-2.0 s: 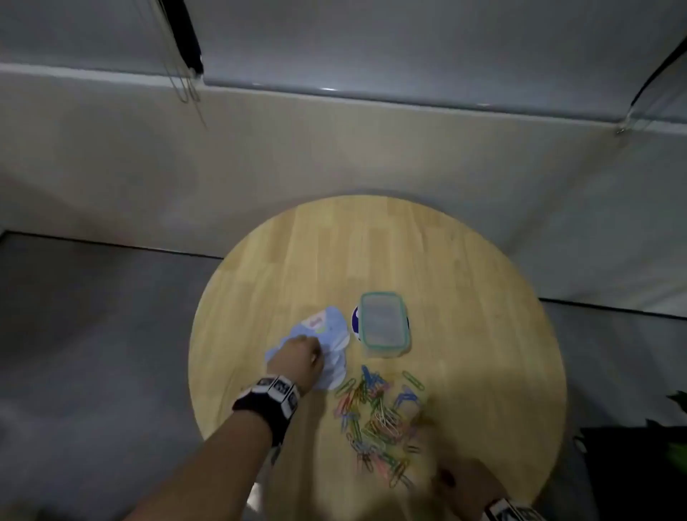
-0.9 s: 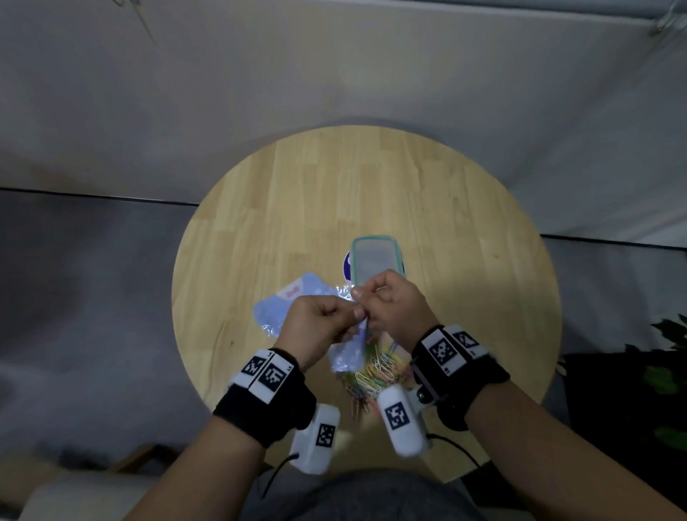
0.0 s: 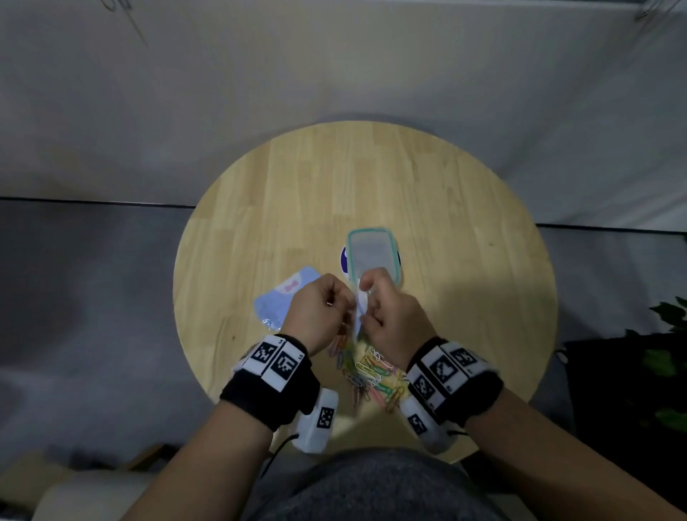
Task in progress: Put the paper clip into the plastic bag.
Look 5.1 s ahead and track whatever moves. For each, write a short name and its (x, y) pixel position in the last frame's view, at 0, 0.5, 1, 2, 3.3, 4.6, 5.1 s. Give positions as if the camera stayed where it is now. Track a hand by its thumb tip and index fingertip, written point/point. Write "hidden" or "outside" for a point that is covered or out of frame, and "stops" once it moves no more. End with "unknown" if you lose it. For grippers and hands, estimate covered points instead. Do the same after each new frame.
small blue and clear plastic zip bag: (359, 314) (367, 326) (367, 331) (336, 347) (349, 335) (367, 322) (383, 323)
bunch of colorful paper clips: (372, 372) (372, 372) (372, 372) (372, 372) (372, 372) (386, 328) (399, 329)
left hand: (345, 297)/(349, 303) (368, 305)/(365, 307) (379, 348)/(366, 293) (352, 367)/(329, 319) (367, 357)/(337, 303) (379, 348)/(358, 295) (393, 349)/(377, 293)
right hand: (370, 316)/(362, 290) (369, 314)/(355, 318) (359, 325)/(359, 322) (388, 335)/(386, 330) (400, 377)/(408, 334) (405, 328)/(405, 320) (412, 329)/(419, 324)

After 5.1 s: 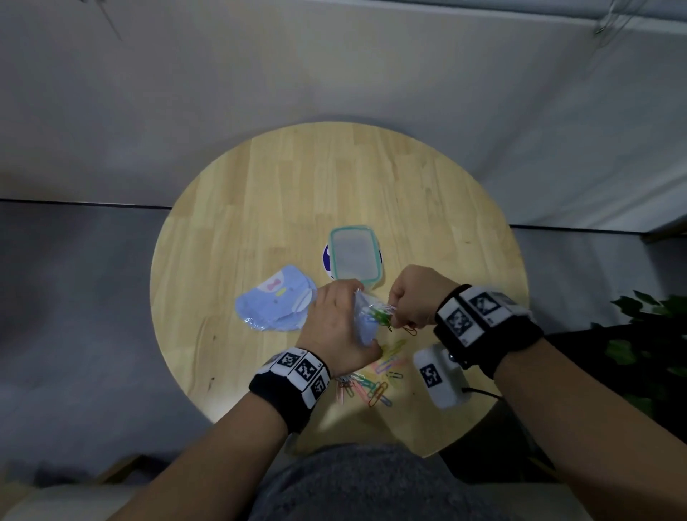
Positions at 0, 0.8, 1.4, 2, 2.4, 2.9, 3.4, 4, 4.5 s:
small blue and clear plastic zip bag: (366, 317) (330, 307) (330, 328) (331, 331) (347, 328) (353, 305) (338, 308) (319, 313) (315, 320)
bunch of colorful paper clips: (382, 317) (368, 364) stops
left hand: (375, 342)/(359, 288) (347, 327)/(318, 282) (340, 350)/(318, 306) (342, 355)/(319, 308) (367, 350)/(339, 303) (368, 321)/(344, 279) (359, 329)/(326, 283) (338, 331)/(305, 288) (332, 337)/(299, 293)
right hand: (393, 322)/(401, 317) (392, 359)/(388, 327) (386, 359)/(383, 347) (397, 360)/(391, 353) (377, 304)/(380, 302) (353, 291)/(357, 289) (392, 329)/(399, 326) (377, 352)/(383, 353) (373, 360)/(363, 346)

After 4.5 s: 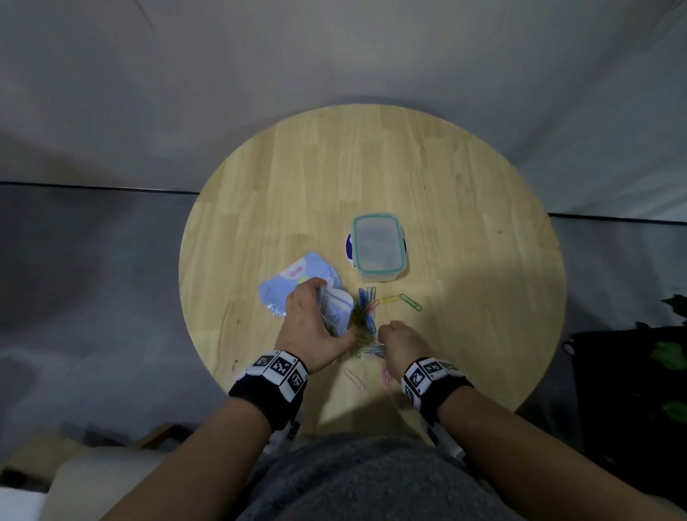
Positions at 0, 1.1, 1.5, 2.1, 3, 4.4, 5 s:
small blue and clear plastic zip bag: (336, 309) (373, 296) (369, 286) (371, 285) (365, 284) (335, 317) (336, 318)
left hand: (352, 328)/(320, 281) (386, 316)/(362, 270) (394, 308)/(360, 260) (390, 312)/(357, 243) (382, 314)/(351, 255) (350, 345)/(319, 292) (355, 345)/(318, 294)
right hand: (394, 351)/(384, 337) (378, 288)/(377, 296) (369, 308)/(367, 306) (363, 287)/(365, 296) (383, 280)/(377, 284) (409, 379)/(396, 340) (411, 369)/(405, 367)

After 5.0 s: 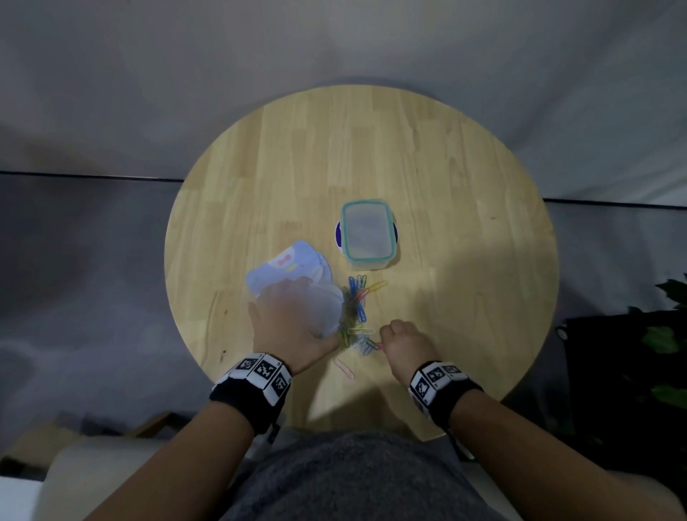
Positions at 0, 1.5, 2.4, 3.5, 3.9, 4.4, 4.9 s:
small blue and clear plastic zip bag: (324, 307) (331, 303) (342, 317) (328, 339) (327, 336) (327, 325) (348, 305)
left hand: (343, 334)/(306, 283) (345, 325)/(314, 282) (357, 341)/(326, 295) (339, 367)/(309, 318) (337, 365)/(308, 316) (336, 352)/(308, 302) (361, 331)/(330, 282)
right hand: (401, 358)/(395, 355) (399, 355)/(396, 338) (398, 412)/(401, 362) (397, 347)/(378, 329) (373, 349)/(386, 329) (374, 342)/(375, 336) (357, 290)/(355, 284)

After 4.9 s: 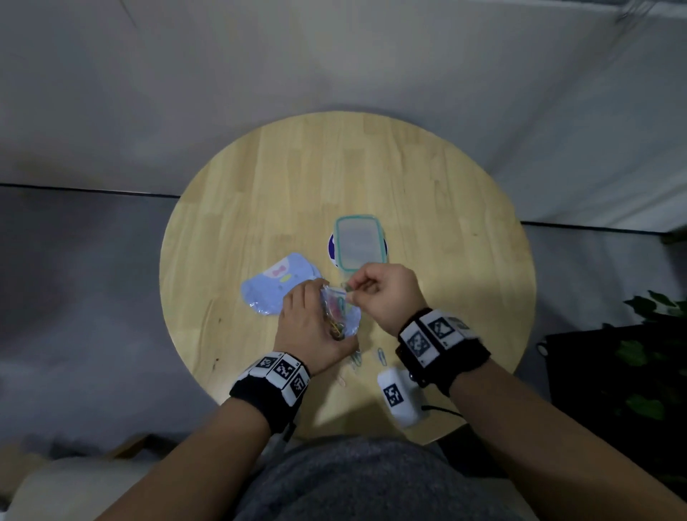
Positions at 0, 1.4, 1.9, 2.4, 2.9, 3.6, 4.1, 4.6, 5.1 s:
small blue and clear plastic zip bag: (341, 312) (334, 307) (335, 297) (314, 303) (316, 306) (346, 300) (352, 298) (323, 301) (321, 307)
left hand: (354, 336)/(324, 289) (344, 332)/(317, 291) (348, 318)/(319, 278) (329, 325)/(297, 286) (330, 329)/(301, 289) (357, 326)/(332, 279) (362, 316)/(341, 270) (336, 325)/(309, 283) (332, 330)/(305, 286)
right hand: (351, 295)/(349, 290) (363, 294)/(363, 288) (367, 266)/(359, 269) (339, 373)/(357, 326) (363, 347)/(358, 337) (362, 287)/(358, 283) (366, 278)/(344, 280) (340, 380)/(367, 351) (369, 352)/(360, 344)

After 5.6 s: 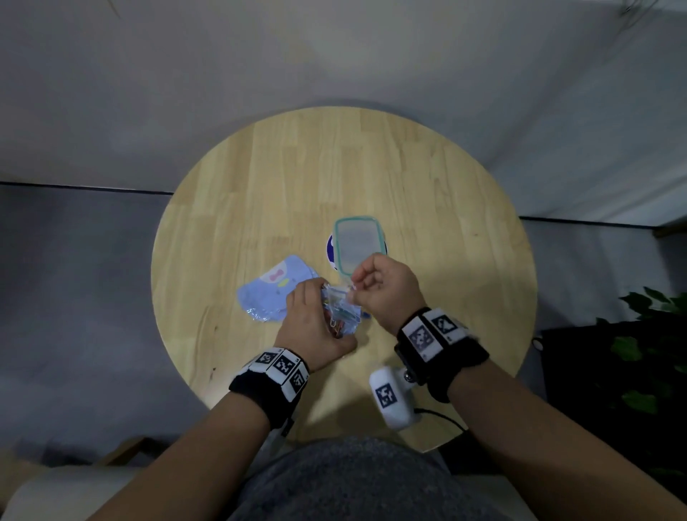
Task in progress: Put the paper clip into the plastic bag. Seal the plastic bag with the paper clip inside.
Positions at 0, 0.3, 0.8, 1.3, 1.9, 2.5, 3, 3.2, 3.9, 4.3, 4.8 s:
small blue and clear plastic zip bag: (341, 310) (332, 308) (300, 318) (309, 318) (312, 323) (311, 326) (335, 327) (354, 322) (348, 296) (352, 307) (359, 286)
bunch of colorful paper clips: (346, 321) (346, 321) (346, 321) (346, 321) (346, 321) (337, 326) (364, 323) (370, 332) (323, 334) (322, 334) (336, 294)
left hand: (352, 335)/(326, 286) (346, 333)/(316, 286) (317, 338)/(285, 300) (324, 343)/(293, 299) (328, 349)/(295, 302) (326, 350)/(294, 305) (347, 353)/(319, 307) (360, 350)/(340, 298) (376, 322)/(330, 270) (366, 320)/(348, 290) (344, 282)/(343, 275)
right hand: (350, 297)/(356, 285) (380, 273)/(376, 277) (363, 332)/(357, 313) (385, 331)/(374, 326) (372, 339)/(363, 328) (356, 340)/(347, 323) (379, 330)/(374, 322) (377, 313)/(371, 313) (363, 298)/(360, 297) (365, 298)/(359, 294) (368, 285)/(368, 270)

